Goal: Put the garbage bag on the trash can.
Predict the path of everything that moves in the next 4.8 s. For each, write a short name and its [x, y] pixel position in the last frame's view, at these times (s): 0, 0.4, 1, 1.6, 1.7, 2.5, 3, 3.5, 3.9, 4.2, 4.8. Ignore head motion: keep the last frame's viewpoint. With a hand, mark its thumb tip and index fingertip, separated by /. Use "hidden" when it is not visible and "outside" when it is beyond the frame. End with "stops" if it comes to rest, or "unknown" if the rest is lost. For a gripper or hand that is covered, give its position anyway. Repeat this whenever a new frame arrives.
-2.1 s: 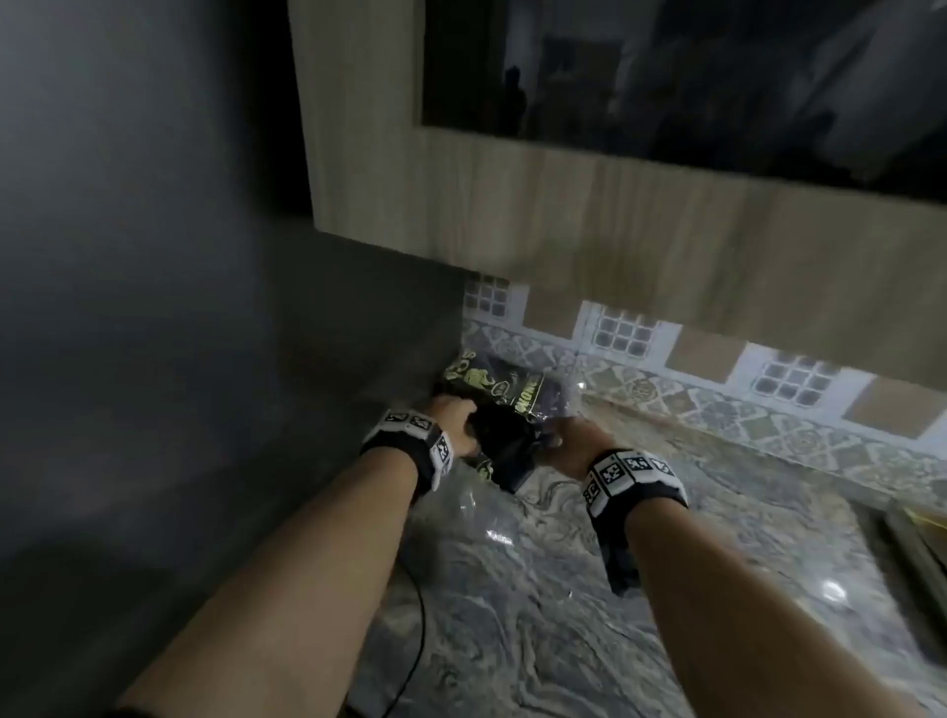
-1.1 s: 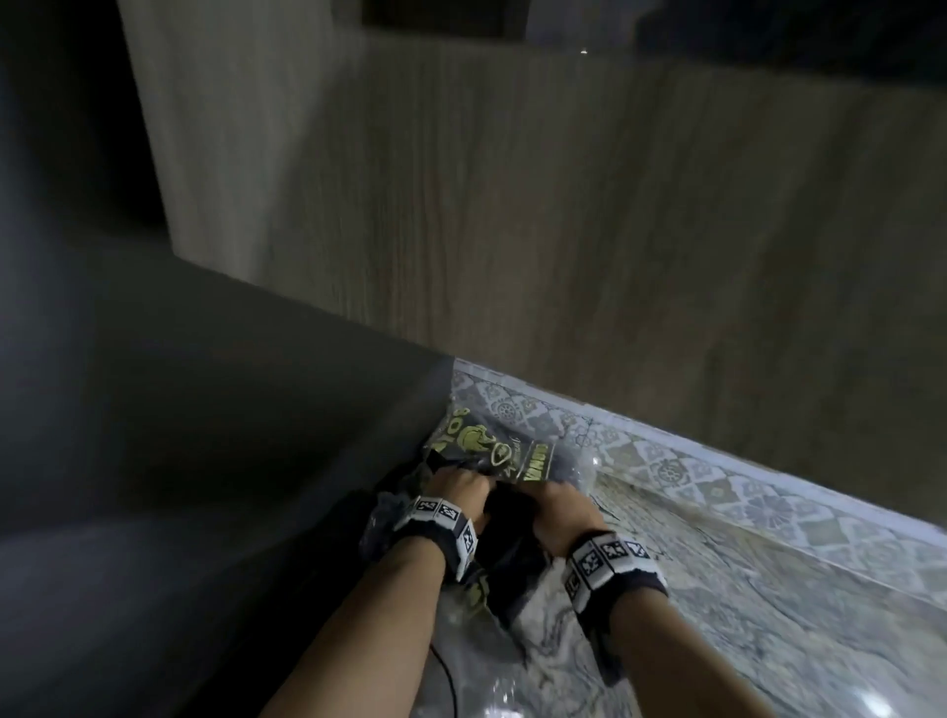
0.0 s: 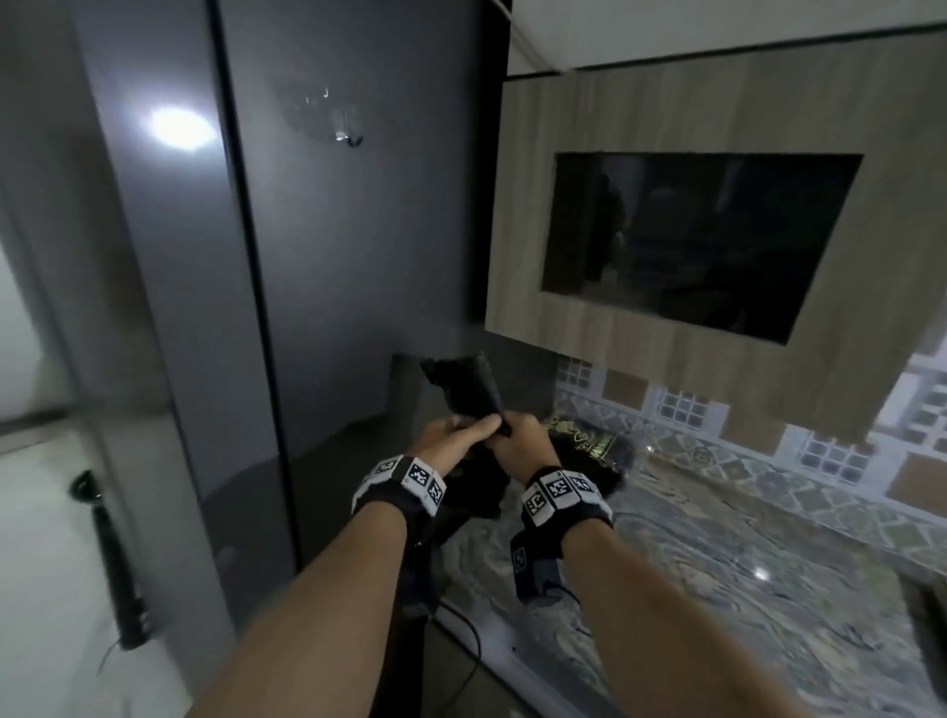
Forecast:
black garbage bag: [472, 429] [454, 432] [467, 490] [440, 514] [441, 529] [418, 613] [413, 655] [409, 672] [410, 681] outside outside
left hand: [498, 421]/[488, 431] [443, 440]/[447, 444] [453, 449]/[436, 475] [429, 444]/[412, 465] [441, 441]/[437, 470] [346, 528]/[355, 519] [363, 603]/[363, 614] [381, 625]/[371, 617] [377, 675]/[366, 687] outside outside
right hand: [484, 438]/[479, 432] [461, 437]/[501, 399] [460, 468]/[470, 467] [456, 464]/[471, 455] [430, 477]/[442, 470] [471, 503]/[469, 507] [430, 583]/[434, 588] [459, 621]/[472, 629] [460, 628]/[459, 624] [448, 707]/outside outside

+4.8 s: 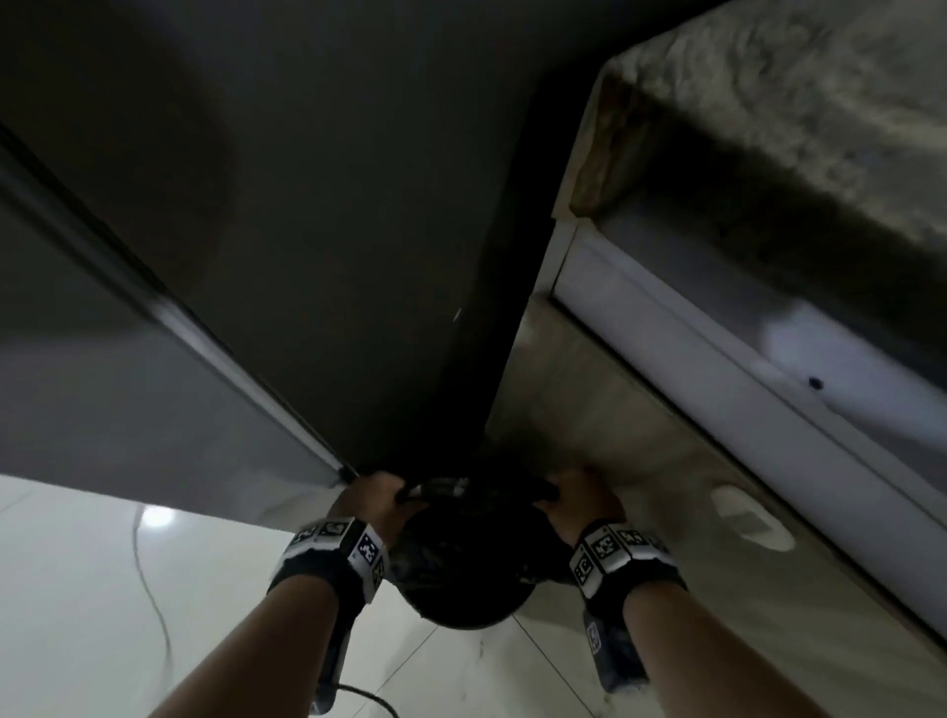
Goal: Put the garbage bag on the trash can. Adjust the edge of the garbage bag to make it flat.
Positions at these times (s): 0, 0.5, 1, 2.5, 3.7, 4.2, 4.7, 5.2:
black garbage bag: [473, 526] [470, 560] [473, 636] [467, 652] [460, 591] [458, 627] [455, 633] [454, 635]
round black trash can: [466, 563] [466, 563] [468, 689] [469, 695] [450, 637] stops
left hand: [427, 495]/[412, 509] [412, 527]/[416, 519] [418, 597]/[410, 603] [397, 657]/[397, 653] [393, 634]/[402, 613] outside outside outside
right hand: [532, 496]/[538, 498] [529, 529]/[531, 529] [532, 602]/[541, 608] [534, 643]/[533, 636] [542, 610]/[533, 588] [550, 714]/[548, 715] outside/[529, 717] outside/[528, 670]

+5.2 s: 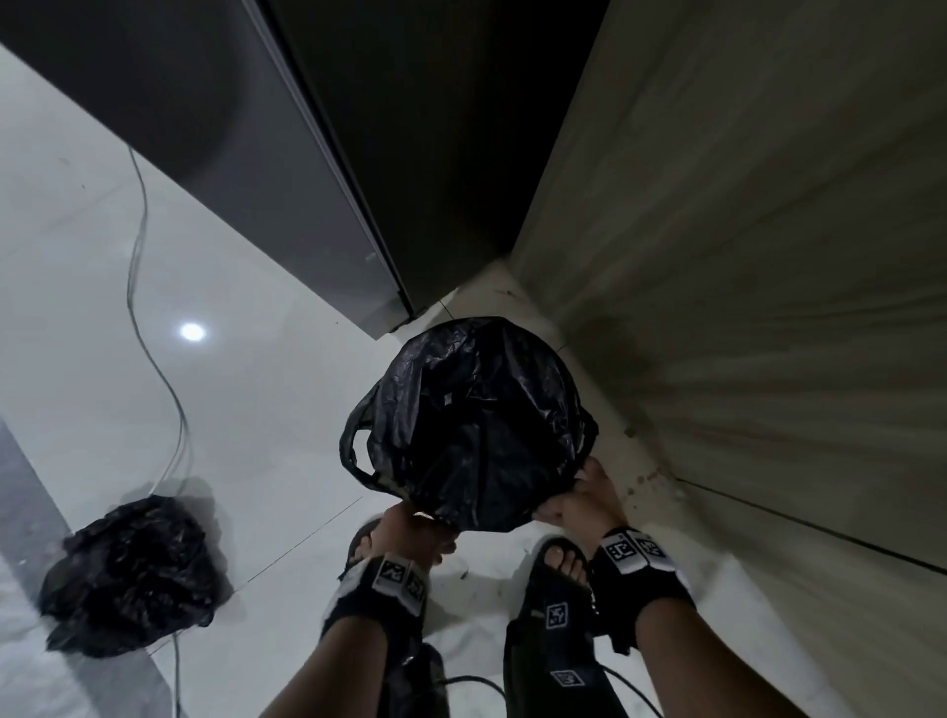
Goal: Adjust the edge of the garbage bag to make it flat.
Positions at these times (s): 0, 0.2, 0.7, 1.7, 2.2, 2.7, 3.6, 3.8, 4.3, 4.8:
black garbage bag: [476, 425] [471, 419] [470, 419] [463, 426] [452, 407] [444, 426] [474, 431] [469, 437] stops
left hand: [459, 530]/[450, 525] [434, 526]/[437, 532] [385, 380]/[379, 391] [464, 387]/[470, 365] [468, 472]/[459, 455] [471, 486]/[463, 485] [431, 378]/[431, 337] [414, 380]/[417, 339] [397, 437]/[363, 369] [381, 465]/[376, 377]
right hand: [539, 516]/[557, 468] [540, 506]/[548, 487] [556, 402]/[554, 381] [501, 361]/[487, 347] [453, 404]/[446, 398] [456, 394]/[464, 395] [521, 366]/[512, 320] [536, 380]/[532, 345] [552, 419]/[564, 365] [571, 442]/[559, 366]

